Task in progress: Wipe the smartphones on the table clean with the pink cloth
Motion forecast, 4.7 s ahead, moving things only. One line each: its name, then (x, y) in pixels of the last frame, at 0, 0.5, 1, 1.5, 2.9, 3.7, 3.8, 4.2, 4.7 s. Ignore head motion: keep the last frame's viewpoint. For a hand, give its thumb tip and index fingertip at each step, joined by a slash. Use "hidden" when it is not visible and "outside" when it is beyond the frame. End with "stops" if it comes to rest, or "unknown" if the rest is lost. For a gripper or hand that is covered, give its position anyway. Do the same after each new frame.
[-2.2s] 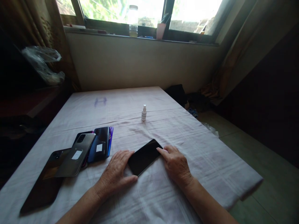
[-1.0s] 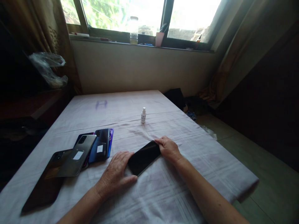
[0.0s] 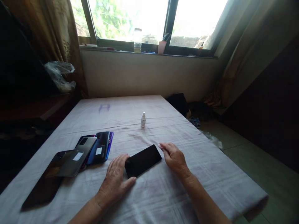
black-screened smartphone with pale teal edges: (143, 161) (141, 161) (140, 163) (137, 165) (128, 160) (142, 148) (142, 148) (141, 149) (144, 148)
left hand: (130, 175)/(129, 157) (125, 171)/(130, 159) (122, 172)/(129, 163) (123, 174)/(126, 165) (122, 160)/(120, 157) (135, 155)/(137, 150) (134, 154)/(137, 149) (135, 152)/(138, 147) (139, 151)/(142, 146)
right hand: (163, 147)/(158, 144) (163, 151)/(155, 145) (159, 158)/(149, 150) (154, 161)/(145, 154) (140, 159)/(132, 150) (157, 142)/(148, 134) (157, 141)/(148, 134) (158, 143)/(149, 135) (161, 142)/(153, 135)

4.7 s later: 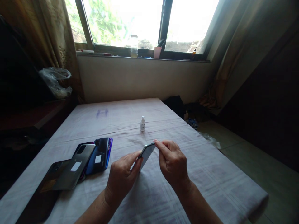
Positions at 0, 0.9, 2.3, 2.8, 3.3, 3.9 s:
black-screened smartphone with pale teal edges: (146, 154) (154, 153) (135, 168) stops
left hand: (141, 158)/(144, 152) (148, 154)/(150, 154) (122, 175)/(126, 169) (123, 177)/(128, 170) (126, 181)/(131, 173) (125, 180)/(131, 172)
right hand: (162, 148)/(154, 140) (164, 151)/(156, 144) (157, 161)/(149, 154) (157, 164)/(148, 155) (151, 168)/(142, 161) (150, 167)/(141, 160)

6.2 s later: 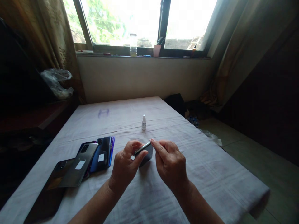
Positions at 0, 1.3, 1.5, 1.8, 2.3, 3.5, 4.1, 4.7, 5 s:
black-screened smartphone with pale teal edges: (146, 154) (149, 150) (151, 153) (151, 156) (136, 166) (135, 171) (137, 164) (136, 157) (135, 157)
left hand: (145, 150)/(142, 146) (144, 151)/(146, 151) (146, 153)/(147, 155) (147, 156)/(147, 158) (125, 174)/(129, 171) (129, 180)/(132, 175) (129, 175)/(130, 172) (130, 158)/(132, 154) (125, 159)/(127, 157)
right hand: (159, 149)/(151, 140) (158, 148)/(150, 139) (161, 151)/(153, 143) (161, 154)/(153, 147) (160, 156)/(151, 149) (145, 166)/(137, 162) (140, 168)/(132, 161) (152, 152)/(143, 145) (156, 151)/(148, 145)

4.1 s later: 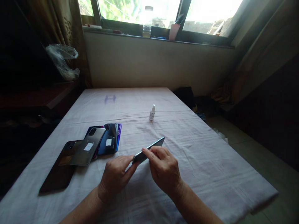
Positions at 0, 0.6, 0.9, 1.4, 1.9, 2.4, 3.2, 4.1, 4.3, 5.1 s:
black-screened smartphone with pale teal edges: (146, 152) (146, 145) (144, 145) (143, 150) (149, 152) (149, 147) (146, 143) (140, 147) (139, 148) (122, 147)
pink cloth: hidden hidden hidden hidden (162, 139) (166, 136) (160, 133) (150, 143) (150, 144) (141, 150)
left hand: (137, 162)/(138, 159) (141, 145)/(141, 142) (135, 146)/(136, 144) (129, 158)/(133, 149) (140, 156)/(143, 152) (136, 151)/(141, 145) (138, 149)/(139, 142) (136, 142)/(137, 137) (136, 143)/(134, 138) (112, 145)/(109, 138)
right hand: (150, 156)/(142, 149) (162, 142)/(153, 135) (164, 142)/(157, 135) (164, 142)/(158, 135) (165, 141)/(160, 136) (169, 139)/(163, 134) (164, 140)/(158, 130) (152, 147)/(145, 138) (151, 149)/(145, 139) (143, 154)/(137, 147)

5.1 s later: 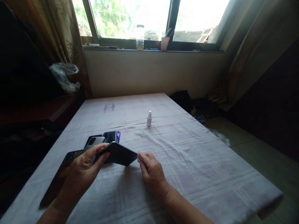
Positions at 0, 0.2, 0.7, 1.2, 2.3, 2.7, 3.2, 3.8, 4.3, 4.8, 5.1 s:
black-screened smartphone with pale teal edges: (119, 154) (118, 157) (131, 162) (136, 161) (138, 155) (140, 157) (136, 161) (132, 161) (131, 157) (133, 155) (137, 152)
pink cloth: (139, 157) (139, 154) (149, 150) (153, 153) (153, 156) (155, 149) (145, 162) (143, 175) (163, 149) (185, 154) (178, 150)
left hand: (109, 153)/(107, 146) (106, 158)/(104, 144) (116, 170)/(118, 161) (127, 167)/(128, 160) (130, 156)/(130, 153) (134, 157)/(135, 151) (132, 158)/(133, 152) (131, 152)/(130, 149) (130, 144)/(129, 140) (132, 142)/(130, 140) (133, 139)/(131, 138)
right hand: (141, 160)/(135, 154) (143, 158)/(136, 151) (151, 152)/(146, 147) (154, 154)/(149, 152) (154, 154)/(150, 157) (156, 148)/(151, 146) (147, 160)/(142, 162) (144, 174)/(143, 180) (164, 150)/(161, 146) (162, 149)/(157, 146) (146, 157)/(143, 153)

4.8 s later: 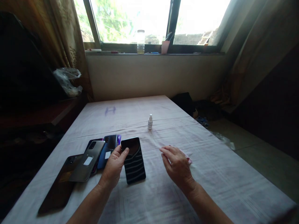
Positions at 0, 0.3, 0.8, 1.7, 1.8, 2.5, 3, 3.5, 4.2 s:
black-screened smartphone with pale teal edges: (134, 161) (137, 157) (165, 141) (189, 129) stops
pink cloth: (188, 160) (180, 155) (180, 155) (180, 155) (180, 155) (171, 150) (169, 150) (173, 146) (168, 144)
silver-grey smartphone: (87, 161) (87, 161) (87, 161) (87, 161) (87, 161) (91, 156) (107, 163) (140, 159) (144, 157)
left hand: (132, 147)/(131, 144) (133, 143)/(132, 142) (135, 149)/(134, 147) (135, 160)/(135, 158) (132, 162)/(133, 160) (93, 166)/(88, 156) (97, 160)/(111, 157) (140, 164)/(144, 158) (138, 160)/(139, 150)
right hand: (163, 154)/(158, 151) (147, 163)/(143, 158) (173, 143)/(169, 146) (198, 130)/(195, 133) (197, 130)/(195, 130) (174, 152)/(173, 151) (173, 152)/(168, 149) (174, 148)/(170, 144) (171, 147)/(166, 144)

